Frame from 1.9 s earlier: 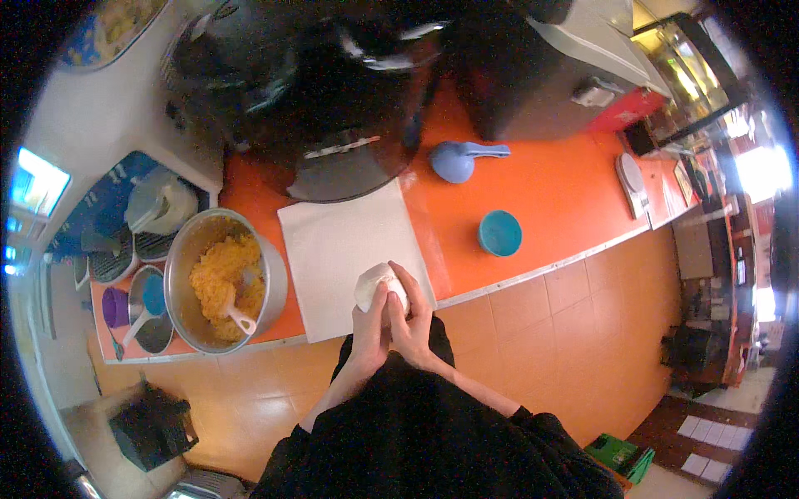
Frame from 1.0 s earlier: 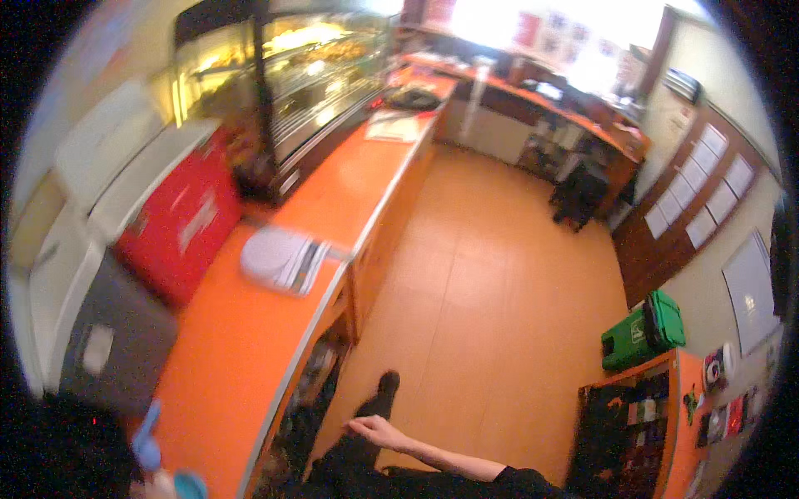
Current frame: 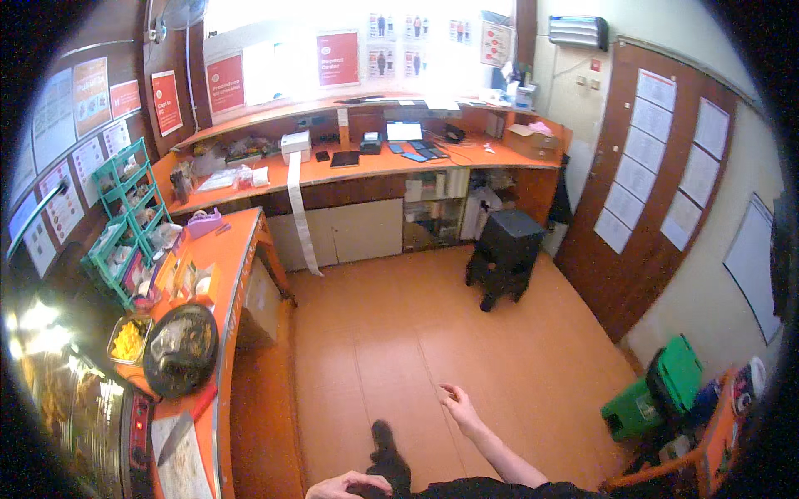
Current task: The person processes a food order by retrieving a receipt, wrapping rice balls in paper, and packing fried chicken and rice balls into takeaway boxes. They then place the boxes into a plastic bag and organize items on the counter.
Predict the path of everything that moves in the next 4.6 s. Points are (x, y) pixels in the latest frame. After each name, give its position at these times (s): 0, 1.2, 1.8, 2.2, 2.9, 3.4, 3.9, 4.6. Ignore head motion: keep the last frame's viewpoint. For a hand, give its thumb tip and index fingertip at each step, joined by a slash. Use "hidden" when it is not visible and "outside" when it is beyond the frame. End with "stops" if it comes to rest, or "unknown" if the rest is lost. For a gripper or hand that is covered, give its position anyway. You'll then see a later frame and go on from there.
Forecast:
printed order receipt: hidden (371, 143) (365, 136) (383, 130) (383, 124) (385, 122) (382, 123) (331, 153)
left hand: outside/(384, 493) (362, 168)/(361, 164) (382, 156)/(362, 148) (374, 138)/(368, 140) (391, 136)/(374, 132) (393, 135)/(374, 131) (390, 135)/(372, 132) (340, 156)/(316, 162)
right hand: (444, 400)/(441, 387) (389, 139)/(390, 146) (370, 132)/(367, 136) (386, 124)/(382, 125) (386, 115)/(380, 113) (387, 115)/(381, 113) (385, 118)/(379, 116) (332, 155)/(324, 154)

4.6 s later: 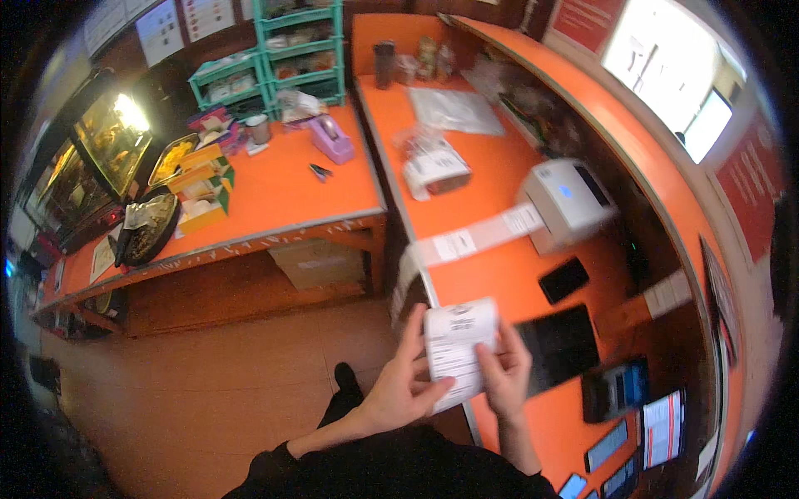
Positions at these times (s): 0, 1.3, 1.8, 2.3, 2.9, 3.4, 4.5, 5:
printed order receipt: (459, 349) (295, 209) (298, 189) (303, 185) stops
small metal stapler: (321, 172) (314, 172) (292, 168) (302, 169) stops
left hand: (449, 384)/(412, 310) (311, 239)/(283, 208) (308, 217)/(288, 187) (290, 307)/(280, 285) (171, 434)/(172, 437) (142, 441)/(144, 441) (206, 344)/(210, 343) (237, 327)/(240, 329)
right hand: (478, 346)/(491, 313) (320, 191)/(323, 175) (305, 183)/(303, 171) (316, 171)/(322, 157) (255, 322)/(262, 318) (103, 377)/(101, 372) (312, 366)/(317, 363) (383, 347)/(381, 349)

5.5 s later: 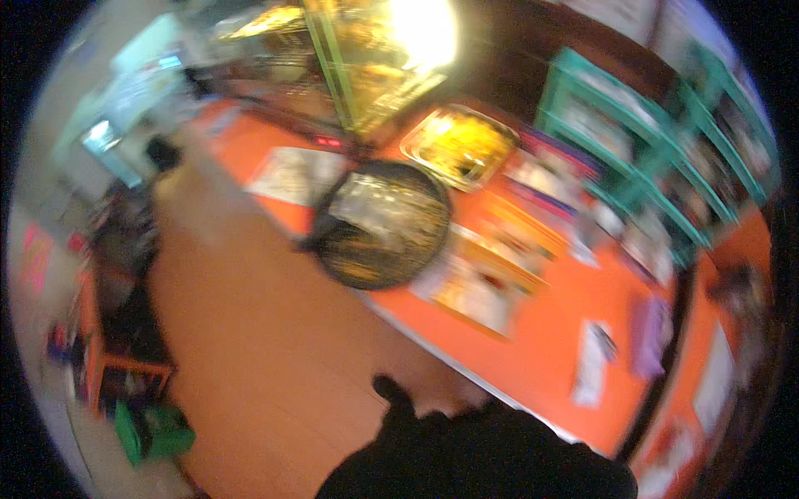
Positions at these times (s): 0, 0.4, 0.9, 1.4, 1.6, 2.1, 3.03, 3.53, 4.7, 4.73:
red takeaway box: hidden hidden hidden (112, 202) (112, 202) (112, 202) (110, 203) (108, 202) (118, 171) (120, 169)
red takeaway box: hidden hidden hidden hidden hidden hidden hidden (112, 204) (122, 174) (124, 172)
left hand: (334, 436)/(336, 434) (298, 416)/(303, 416) (221, 349)/(227, 349) (172, 307)/(175, 308) (154, 275)/(157, 277) (126, 232)/(129, 231) (128, 194)/(127, 194) (117, 203)/(114, 205) (118, 178)/(121, 176) (120, 176)/(123, 174)
right hand: (528, 405)/(525, 405) (389, 300)/(389, 302) (243, 248)/(245, 249) (195, 254)/(200, 256) (191, 225)/(194, 227) (125, 202)/(126, 200) (118, 201)/(117, 202) (115, 198)/(113, 201) (126, 167)/(129, 166) (128, 167)/(131, 165)

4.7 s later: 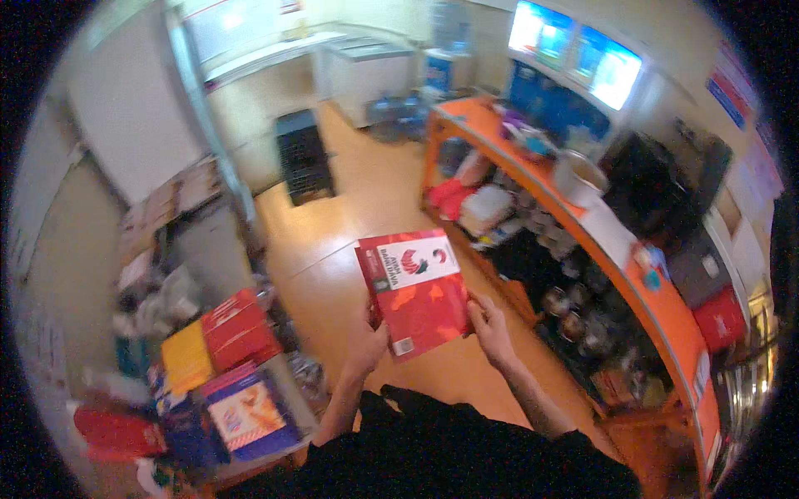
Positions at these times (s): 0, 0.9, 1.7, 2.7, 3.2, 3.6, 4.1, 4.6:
red takeaway box: (416, 292) (666, 291) (688, 327) (685, 305) (705, 295) (692, 302) (692, 308) (696, 316)
red takeaway box: (408, 297) (657, 295) (680, 332) (679, 312) (698, 300) (694, 293) (684, 306) (684, 301)
paper-wrapped rice ball: hidden hidden hidden (698, 272) (696, 317) (665, 334) (662, 349) hidden
left hand: (391, 313)/(385, 290) (618, 277)/(629, 291) (673, 329)/(672, 331) (670, 305)/(667, 310) (690, 296)/(688, 302) (687, 300)/(686, 299) (676, 310)/(675, 311) (681, 323)/(680, 321)
right hand: (462, 305)/(460, 289) (649, 328)/(655, 320) (731, 293)/(731, 288) (712, 272)/(703, 260) (710, 315)/(705, 298) (682, 320)/(672, 323) (675, 338)/(665, 330) (711, 251)/(707, 238)

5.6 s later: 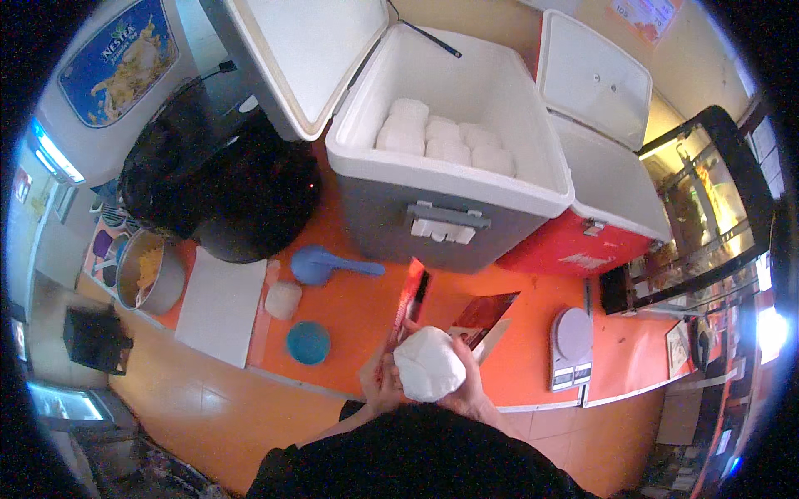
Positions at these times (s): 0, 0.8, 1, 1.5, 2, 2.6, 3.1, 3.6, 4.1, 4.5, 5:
red takeaway box: (481, 324) (481, 324) (472, 337) (549, 358) (668, 372) (665, 358) stops
red takeaway box: (409, 306) (388, 348) (394, 349) (461, 377) (638, 362) (666, 351) stops
paper-wrapped rice ball: hidden (470, 355) (472, 355) (526, 383) (654, 381) (668, 365) stops
paper-wrapped rice ball: (428, 363) (396, 367) (390, 363) (463, 380) (633, 375) (665, 358) stops
left hand: (389, 359)/(394, 343) (351, 364)/(347, 346) (357, 362)/(350, 356) (431, 375)/(412, 358) (608, 364)/(596, 353) (639, 360)/(639, 352) (719, 362)/(721, 355) (706, 362)/(709, 353) (611, 370)/(612, 363) (601, 352)/(599, 349) (731, 378)/(737, 379)
right hand: (463, 336)/(413, 339) (395, 392)/(396, 366) (432, 374)/(467, 342) (514, 386)/(528, 366) (638, 391)/(659, 369) (699, 339)/(698, 337) (719, 337)/(718, 330) (735, 308)/(734, 300) (733, 304)/(731, 297) (727, 304)/(725, 297) (728, 294)/(733, 284)

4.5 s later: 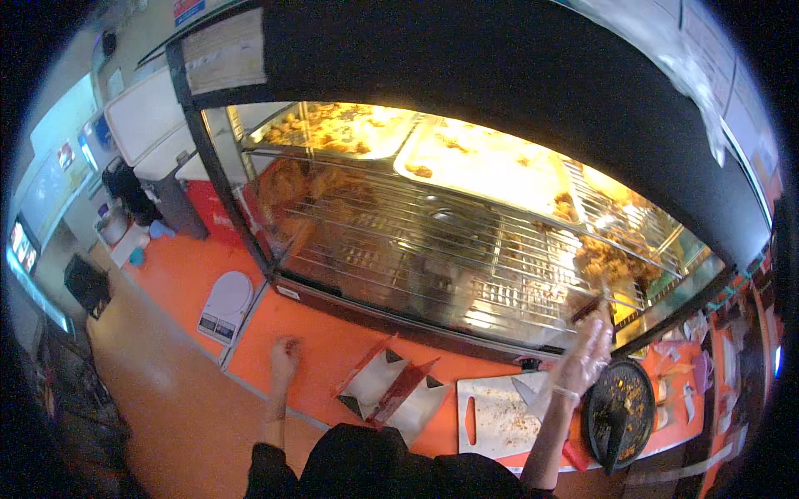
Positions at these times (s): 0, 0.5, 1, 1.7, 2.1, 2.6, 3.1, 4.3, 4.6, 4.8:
sliding glass door of the food warmer: (531, 243) (435, 231) stops
fried chicken piece: (597, 259) (597, 259) (584, 249) (517, 225) (506, 226) stops
fried chicken piece: hidden hidden hidden (578, 239) (580, 243) (633, 354) (633, 416) (652, 402) stops
left hand: (295, 345)/(294, 341) outside unknown
right hand: (596, 321)/(599, 308) (592, 295)/(606, 270) (584, 273)/(575, 242) (507, 235)/(510, 216) (555, 242)/(561, 237) (611, 361)/(632, 345) (633, 410)/(645, 405) (534, 238)/(539, 220) (535, 216)/(530, 211) (525, 231)/(522, 222)

